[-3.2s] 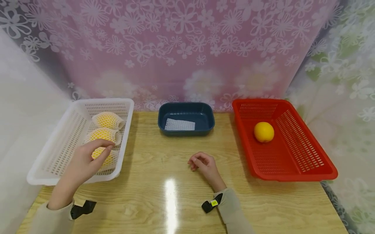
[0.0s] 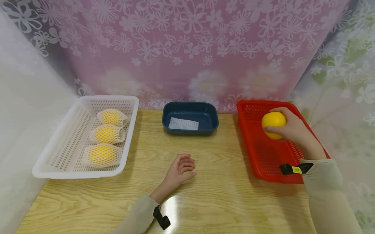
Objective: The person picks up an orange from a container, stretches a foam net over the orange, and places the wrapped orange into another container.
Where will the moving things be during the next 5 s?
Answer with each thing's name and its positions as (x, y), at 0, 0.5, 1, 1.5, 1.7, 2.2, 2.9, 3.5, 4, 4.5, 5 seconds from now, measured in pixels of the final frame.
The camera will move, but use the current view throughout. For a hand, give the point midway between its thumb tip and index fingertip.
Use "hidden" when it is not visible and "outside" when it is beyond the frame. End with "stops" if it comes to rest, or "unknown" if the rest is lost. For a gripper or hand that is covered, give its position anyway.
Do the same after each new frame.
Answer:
orange: (274, 125) (239, 140) (201, 164) (197, 167) (193, 168) (194, 168) (194, 173) (189, 170) (190, 167) stops
left hand: (197, 164) (197, 164) (195, 163) (199, 167) (200, 168) (200, 168) (203, 171) (197, 164) (196, 161) (199, 166) (198, 166)
right hand: (270, 120) (234, 138) (200, 158) (197, 161) (195, 163) (196, 162) (200, 161) (201, 163) (192, 167) stops

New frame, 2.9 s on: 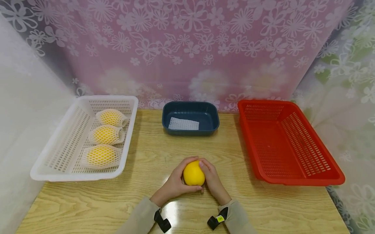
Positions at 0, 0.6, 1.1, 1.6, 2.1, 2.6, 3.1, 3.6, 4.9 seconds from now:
left hand: (203, 172) (198, 166) (196, 163) (200, 167) (199, 167) (198, 166) (186, 145) (190, 120) (187, 113)
right hand: (200, 162) (202, 164) (193, 168) (194, 167) (194, 167) (199, 167) (209, 154) (201, 118) (196, 117)

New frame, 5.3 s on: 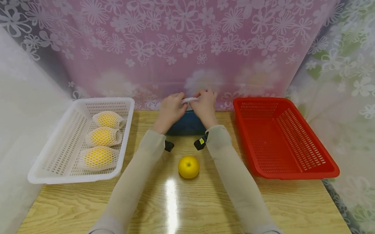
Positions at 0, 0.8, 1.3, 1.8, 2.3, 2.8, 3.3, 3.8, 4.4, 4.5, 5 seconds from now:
white foam net: (189, 102) (192, 130) (190, 166) (189, 186) (183, 191) (187, 185) (193, 187) (181, 190) (184, 191) (186, 189) (191, 181)
left hand: (190, 102) (190, 127) (192, 153) (191, 169) (183, 173) (186, 173) (188, 174) (175, 164) (183, 173) (185, 174) (185, 171)
right hand: (196, 100) (201, 116) (195, 155) (192, 164) (194, 177) (204, 168) (199, 167) (191, 181) (200, 173) (202, 170) (201, 160)

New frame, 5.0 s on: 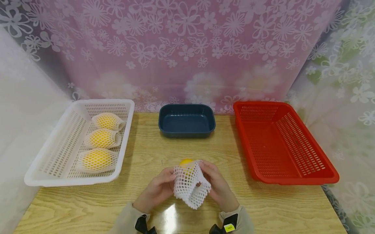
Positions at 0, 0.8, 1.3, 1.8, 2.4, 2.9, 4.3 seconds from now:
white foam net: (191, 185) (189, 170) (189, 170) (188, 172) (188, 172) (190, 172) (187, 170)
left hand: (184, 175) (181, 160) (181, 161) (182, 164) (181, 162) (185, 159) (194, 169)

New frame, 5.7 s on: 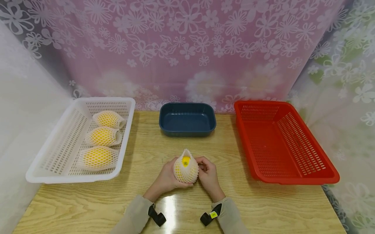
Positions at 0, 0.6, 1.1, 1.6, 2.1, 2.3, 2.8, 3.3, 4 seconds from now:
orange: (186, 168) (184, 164) (182, 163) (183, 162) (184, 162) (184, 162) (182, 163) (184, 164) (179, 160)
white foam net: (186, 169) (184, 165) (182, 164) (183, 163) (184, 164) (184, 163) (182, 164) (184, 166) (179, 162)
left hand: (194, 173) (191, 165) (189, 163) (187, 159) (187, 163) (188, 161) (187, 159) (189, 162) (184, 157)
right hand: (198, 164) (197, 159) (195, 163) (195, 160) (195, 161) (195, 161) (195, 164) (193, 160) (188, 164)

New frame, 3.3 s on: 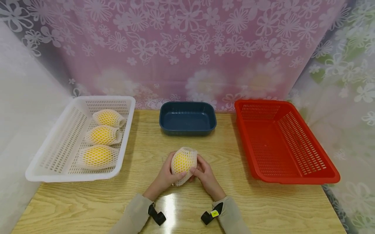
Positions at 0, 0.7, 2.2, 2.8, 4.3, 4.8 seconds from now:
orange: (184, 163) (179, 160) (181, 161) (180, 163) (189, 161) (193, 158)
white foam net: (184, 165) (179, 161) (181, 163) (180, 165) (188, 162) (193, 159)
left hand: (189, 161) (184, 156) (183, 154) (187, 158) (184, 152) (182, 154)

